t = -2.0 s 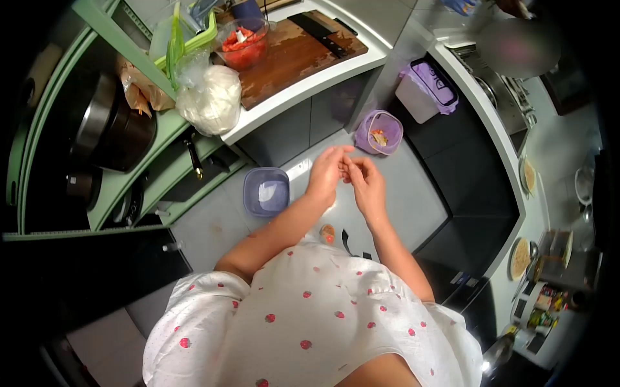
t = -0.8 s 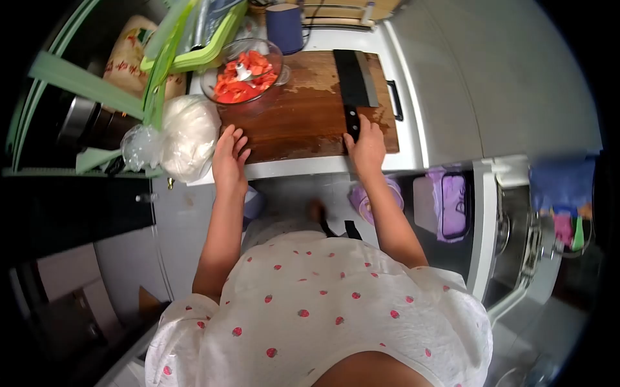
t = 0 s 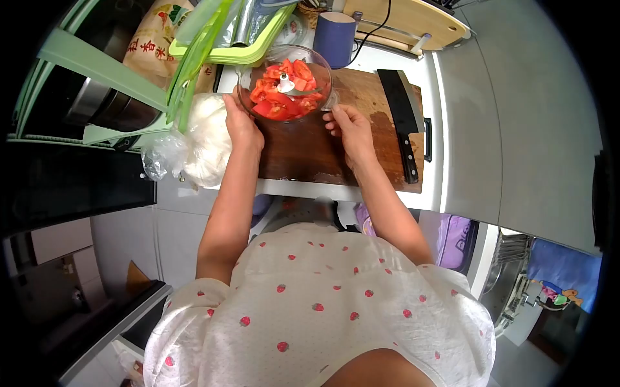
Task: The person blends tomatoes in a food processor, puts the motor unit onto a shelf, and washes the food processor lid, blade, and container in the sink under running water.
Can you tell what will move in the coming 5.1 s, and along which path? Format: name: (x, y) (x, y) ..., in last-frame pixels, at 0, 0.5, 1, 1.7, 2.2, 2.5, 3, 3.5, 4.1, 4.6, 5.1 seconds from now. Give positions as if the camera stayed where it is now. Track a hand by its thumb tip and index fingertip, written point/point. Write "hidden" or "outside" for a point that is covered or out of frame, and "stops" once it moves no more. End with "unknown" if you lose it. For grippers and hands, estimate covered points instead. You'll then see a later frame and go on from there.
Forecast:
clear food processor bowl with tomatoes: (285, 85) (303, 93) (333, 106) (331, 108) (333, 115) stops
translucent blue food processor lid: hidden hidden outside outside outside outside outside outside (325, 90) (333, 104) (335, 106)
left hand: (224, 96)/(241, 87) (243, 96)/(263, 87) (264, 98)/(279, 94) (273, 93)/(290, 85) (254, 74)/(263, 67) (251, 37)/(259, 32) (249, 17)/(262, 16) (237, 32)/(235, 24) (261, 86)/(260, 74) (281, 85)/(277, 74) (287, 87)/(282, 76)
right hand: (334, 107)/(328, 110) (352, 113)/(346, 117) (390, 123)/(382, 131) (400, 113)/(394, 120) (374, 63)/(374, 58) (306, 2)/outside (293, 3)/outside outside (377, 110)/(379, 106) (374, 129)/(376, 135) (378, 131)/(388, 133)

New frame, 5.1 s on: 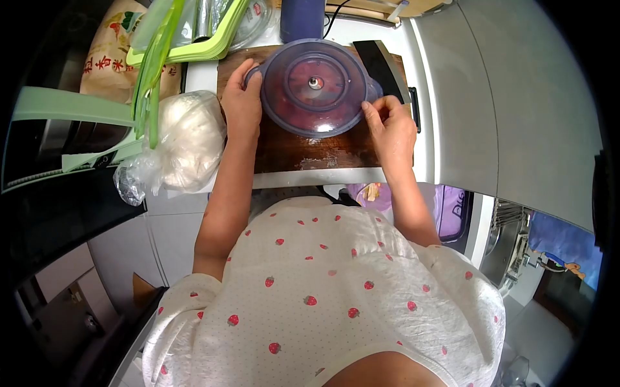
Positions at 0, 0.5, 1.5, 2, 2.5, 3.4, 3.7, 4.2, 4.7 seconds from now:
left hand: (259, 73)/(252, 62) (247, 71)/(252, 67) (257, 68)/(263, 65) (293, 69)/(280, 50) (293, 72)/(283, 52) (299, 71)/(301, 50) (300, 68)/(305, 48) (299, 67)/(306, 49) (296, 66)/(301, 47)
right hand: (365, 109)/(377, 111) (377, 93)/(367, 94) (379, 79)/(390, 61) (342, 81)/(354, 57) (342, 85)/(327, 75) (337, 88)/(326, 79) (336, 88)/(333, 69) (339, 83)/(350, 52) (342, 78)/(361, 54)

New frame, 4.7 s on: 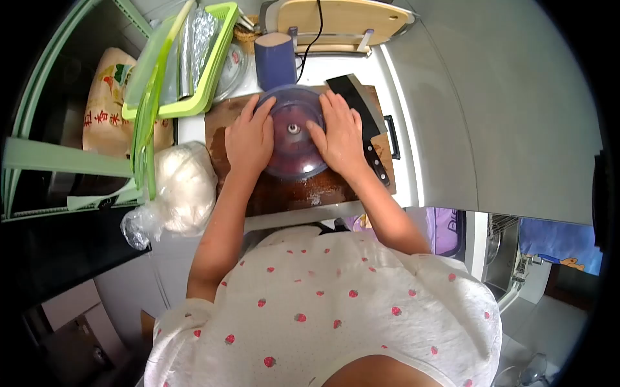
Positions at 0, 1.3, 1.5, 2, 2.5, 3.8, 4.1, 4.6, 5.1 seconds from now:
translucent blue food processor lid: (293, 131) (294, 132) (293, 133) (290, 131) (289, 131) (294, 147) stops
blue motor unit with beige top: (275, 61) (275, 61) (275, 61) (268, 62) (268, 64) (334, 66) (326, 84) (291, 113) (289, 116)
left hand: (268, 119)/(271, 100) (285, 132)/(262, 103) (293, 149)/(258, 100) (294, 167)/(259, 106) (294, 167)/(259, 105) (258, 95)/(257, 77) (256, 97)/(264, 86) (233, 95)/(267, 80) (260, 87)/(279, 69)
right hand: (309, 125)/(326, 98) (301, 134)/(318, 97) (306, 98)/(324, 67) (253, 57)/(289, 36) (258, 59)/(280, 31) (364, 20)/(358, 22) (340, 58)/(361, 32) (290, 123)/(323, 49) (277, 149)/(311, 54)

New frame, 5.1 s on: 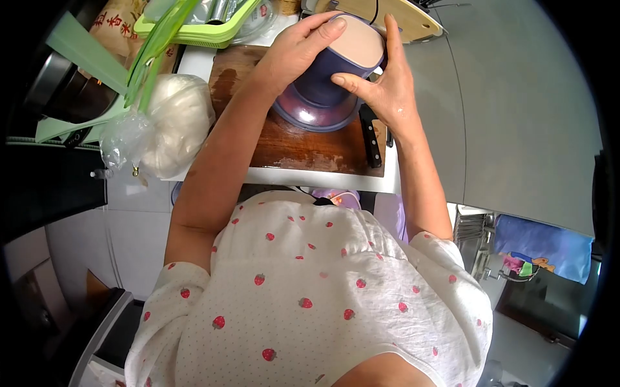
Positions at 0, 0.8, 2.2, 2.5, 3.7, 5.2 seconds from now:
left hand: (337, 22)/(341, 20) (305, 5)/(340, 15) (306, 15)/(330, 28) (341, 70)/(321, 27) (270, 77)/(262, 86) (269, 77)/(264, 86)
right hand: (327, 81)/(384, 19) (343, 98)/(389, 51) (364, 94)/(383, 62) (385, 76)/(393, 43) (355, 38)/(354, 8) (349, 43)/(357, 2)

